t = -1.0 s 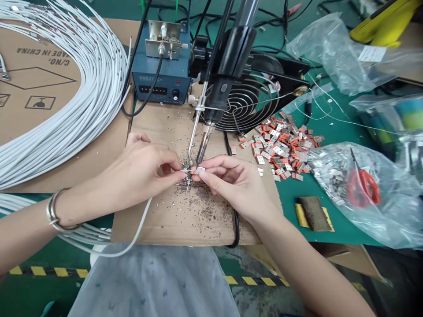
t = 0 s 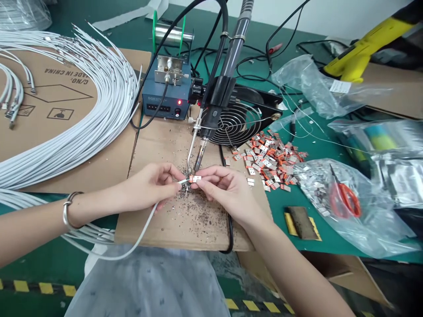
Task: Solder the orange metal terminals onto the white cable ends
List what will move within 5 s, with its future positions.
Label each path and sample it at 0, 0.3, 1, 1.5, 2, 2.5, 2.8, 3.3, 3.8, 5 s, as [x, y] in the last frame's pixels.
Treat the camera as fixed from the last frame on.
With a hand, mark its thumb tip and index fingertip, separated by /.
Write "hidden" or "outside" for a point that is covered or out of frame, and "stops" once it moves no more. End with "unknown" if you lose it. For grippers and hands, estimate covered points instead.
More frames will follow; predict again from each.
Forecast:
left hand: [186, 186]/[184, 185] [186, 178]/[181, 181] [186, 178]/[183, 181] [186, 179]/[184, 182] [186, 180]/[184, 183] [189, 179]/[182, 181] [186, 180]/[182, 181] stops

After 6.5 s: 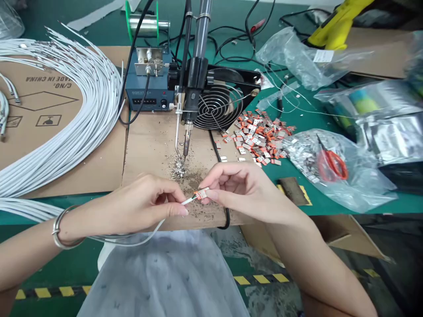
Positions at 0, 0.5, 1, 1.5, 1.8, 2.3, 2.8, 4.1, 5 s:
white cable: [149, 237] [196, 265] [156, 231] stops
orange metal terminal: [202, 194] [217, 262] hidden hidden hidden hidden hidden hidden hidden
white cable: hidden hidden [51, 145] hidden [197, 223] [193, 262] [178, 257] [183, 226] [143, 244]
left hand: [189, 210]/[182, 215] [184, 270]/[182, 257] [54, 144]/[59, 151] unknown
right hand: [203, 195]/[202, 192] [250, 219]/[247, 217] unknown

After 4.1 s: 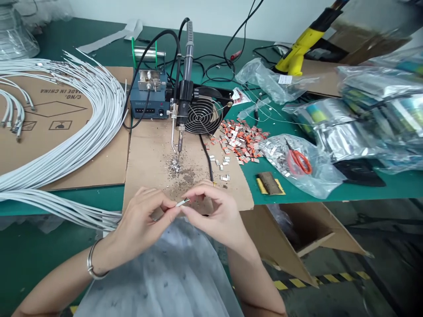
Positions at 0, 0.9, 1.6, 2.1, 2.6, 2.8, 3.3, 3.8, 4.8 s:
white cable: [179, 204] [149, 211] [138, 193] stops
orange metal terminal: hidden hidden [194, 157] [190, 159] [185, 160] [182, 159] [183, 157] stops
left hand: [176, 208]/[173, 215] [166, 186]/[161, 197] [176, 163]/[174, 165] [176, 161]/[174, 166] [176, 162]/[173, 165] [176, 162]/[174, 166] [175, 160]/[173, 163] stops
right hand: [184, 205]/[185, 201] [211, 147]/[206, 146] [192, 159]/[191, 158] [190, 168]/[195, 167] [182, 161]/[181, 158] [181, 160]/[181, 158] [180, 159]/[184, 156] stops

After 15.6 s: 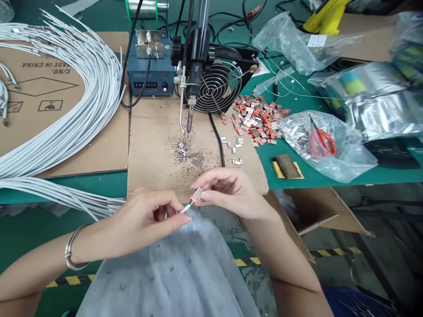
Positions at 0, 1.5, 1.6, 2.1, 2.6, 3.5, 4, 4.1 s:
white cable: hidden [201, 149] [220, 181] [190, 211] [184, 210] [186, 207] [187, 219] [184, 219]
left hand: [189, 217]/[177, 224] [177, 163]/[188, 178] [214, 194]/[219, 208] [200, 216]/[189, 218] [192, 214]/[192, 223] [192, 215]/[187, 220] [185, 222]/[186, 233] [187, 223]/[186, 235]

